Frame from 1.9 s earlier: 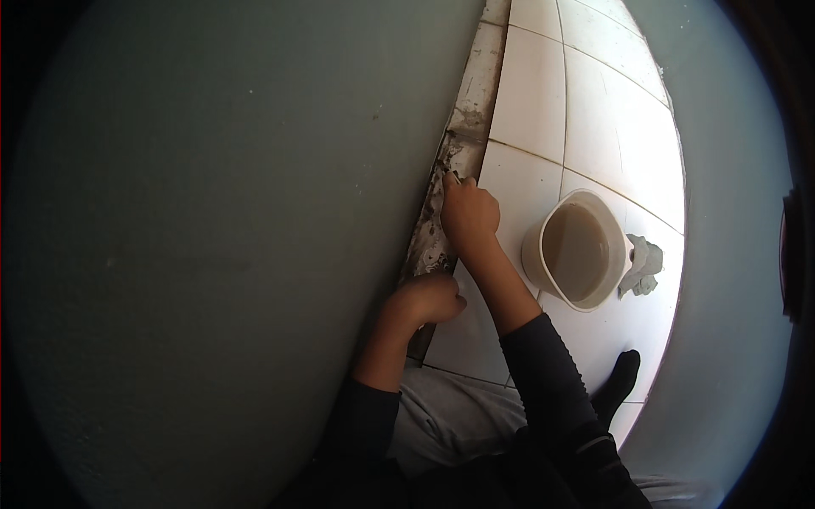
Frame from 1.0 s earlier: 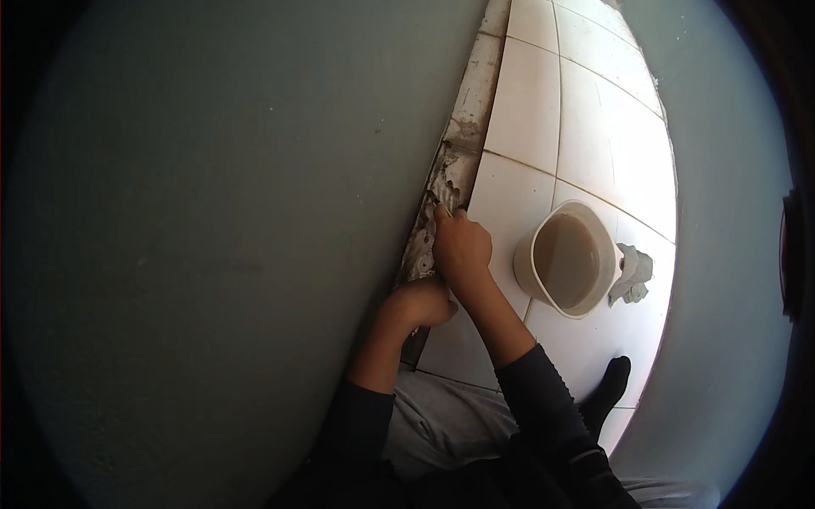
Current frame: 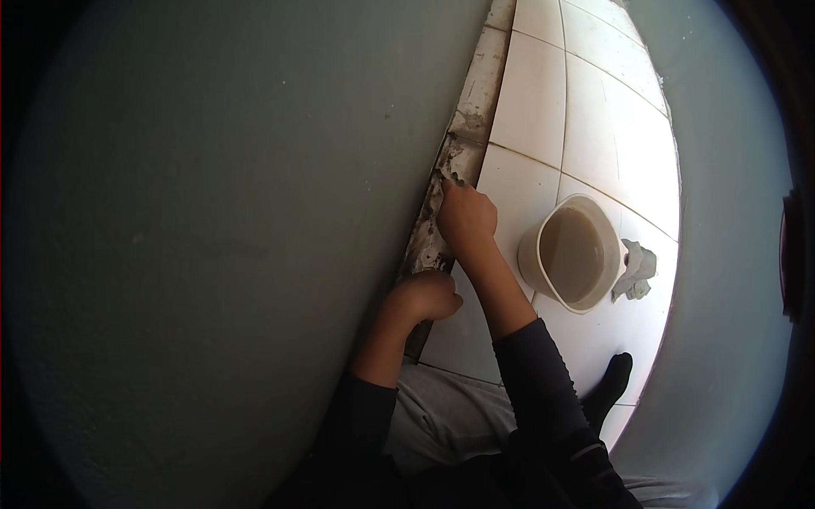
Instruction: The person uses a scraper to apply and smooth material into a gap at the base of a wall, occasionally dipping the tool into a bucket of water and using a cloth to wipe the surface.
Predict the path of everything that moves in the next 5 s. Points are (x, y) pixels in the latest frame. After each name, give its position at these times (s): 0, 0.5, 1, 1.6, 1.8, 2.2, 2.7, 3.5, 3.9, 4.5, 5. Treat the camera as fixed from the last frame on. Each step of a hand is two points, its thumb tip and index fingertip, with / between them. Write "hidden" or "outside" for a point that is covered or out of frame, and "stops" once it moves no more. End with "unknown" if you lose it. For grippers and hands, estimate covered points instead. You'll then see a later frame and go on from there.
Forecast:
small scrub brush with pale handle and dark head: (452, 182) (453, 183) (446, 196) (453, 191) (448, 195) (450, 194) (450, 209) (439, 229) (449, 231) (441, 238) (443, 226)
left hand: (453, 301)/(439, 306) (456, 301)/(440, 308) (451, 298)/(438, 304) (458, 297)/(443, 299) (456, 299)/(442, 303) (456, 297)/(446, 301) (458, 300)/(447, 301) (447, 317)/(429, 329) (491, 364)/(466, 371) (446, 325)/(431, 335) (445, 319)/(431, 329)
right hand: (453, 207)/(449, 198) (453, 207)/(454, 202) (449, 212)/(449, 205) (450, 210)/(450, 202) (447, 212)/(448, 203) (453, 212)/(451, 204) (452, 231)/(450, 218) (445, 252)/(444, 233) (451, 257)/(444, 229) (446, 259)/(442, 233) (449, 253)/(445, 225)

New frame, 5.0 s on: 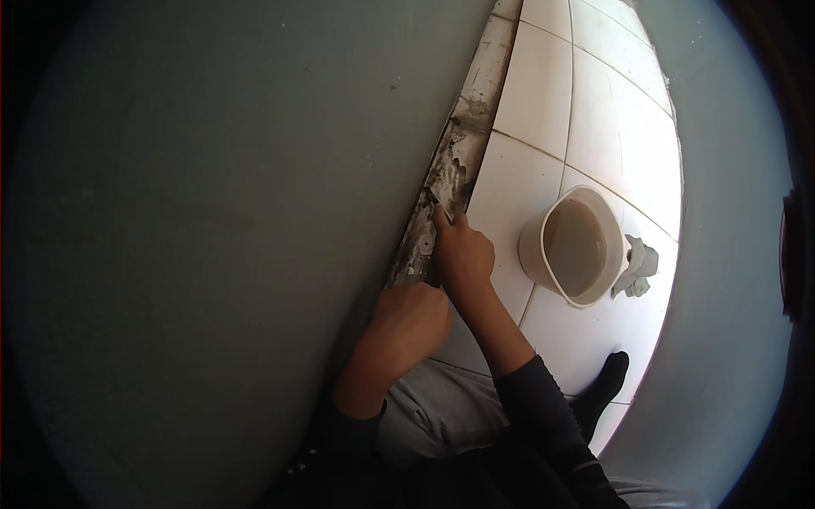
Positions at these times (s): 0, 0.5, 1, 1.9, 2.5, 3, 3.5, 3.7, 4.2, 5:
small scrub brush with pale handle and dark head: (443, 213) (449, 212) (456, 185) (433, 245) (430, 249) (438, 230) (433, 235) (443, 225) (452, 208) (431, 239)
left hand: (443, 309)/(428, 319) (437, 311)/(421, 320) (436, 306)/(420, 316) (422, 313)/(406, 323) unknown
right hand: (448, 240)/(445, 212) (450, 235)/(448, 212) (455, 214)/(453, 191) (440, 269)/(434, 242) (436, 272)/(432, 245) (440, 261)/(438, 233) (447, 259)/(441, 232) (456, 251)/(449, 224) (450, 243)/(447, 215) (443, 262)/(436, 230)

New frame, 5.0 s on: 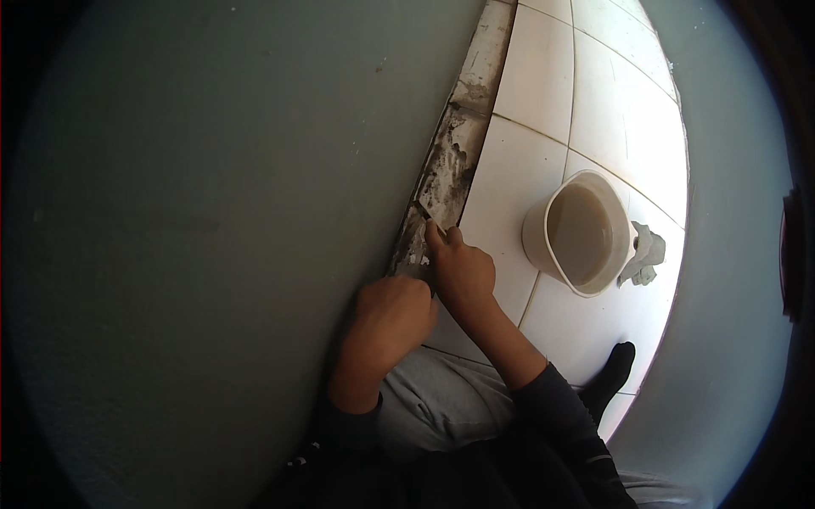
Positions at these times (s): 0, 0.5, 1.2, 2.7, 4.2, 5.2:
small scrub brush with pale handle and dark head: (436, 225) (449, 215) (440, 225) (435, 247) (427, 266) (429, 249)
right hand: (448, 249)/(441, 216) (452, 246)/(444, 215) (447, 258)/(440, 226) (449, 272)/(437, 243) (439, 291)/(429, 257) (436, 291)/(428, 257)

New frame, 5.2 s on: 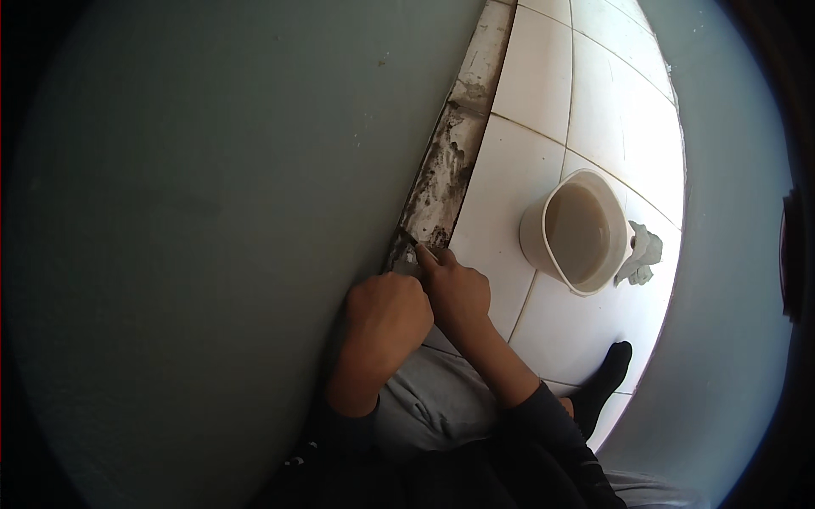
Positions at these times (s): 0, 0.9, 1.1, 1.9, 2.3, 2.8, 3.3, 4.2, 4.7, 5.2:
small scrub brush with pale handle and dark head: (424, 248) (427, 248) (421, 266) (426, 252) (425, 264) (422, 250) (428, 243) (425, 249) (462, 217) (450, 217)
right hand: (431, 290)/(423, 255) (431, 290)/(426, 256) (429, 290)/(423, 255) (430, 284)/(431, 253) (425, 285)/(425, 258) (428, 280)/(428, 259) (441, 263)/(437, 238) (444, 270)/(441, 255) (462, 250)/(466, 232) (454, 240)/(455, 214)

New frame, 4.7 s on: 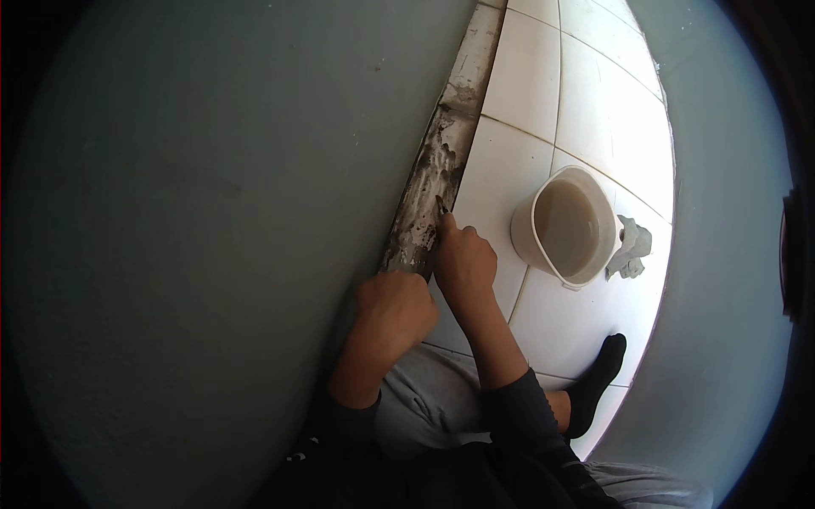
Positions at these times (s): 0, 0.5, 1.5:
small scrub brush with pale handle and dark head: (447, 216) (434, 216) (532, 210)
left hand: (420, 299)/(408, 308) (417, 229)/(414, 239) (522, 236)/(531, 218)
right hand: (447, 248)/(451, 231) (439, 238)/(440, 213) (450, 293)/(452, 284)

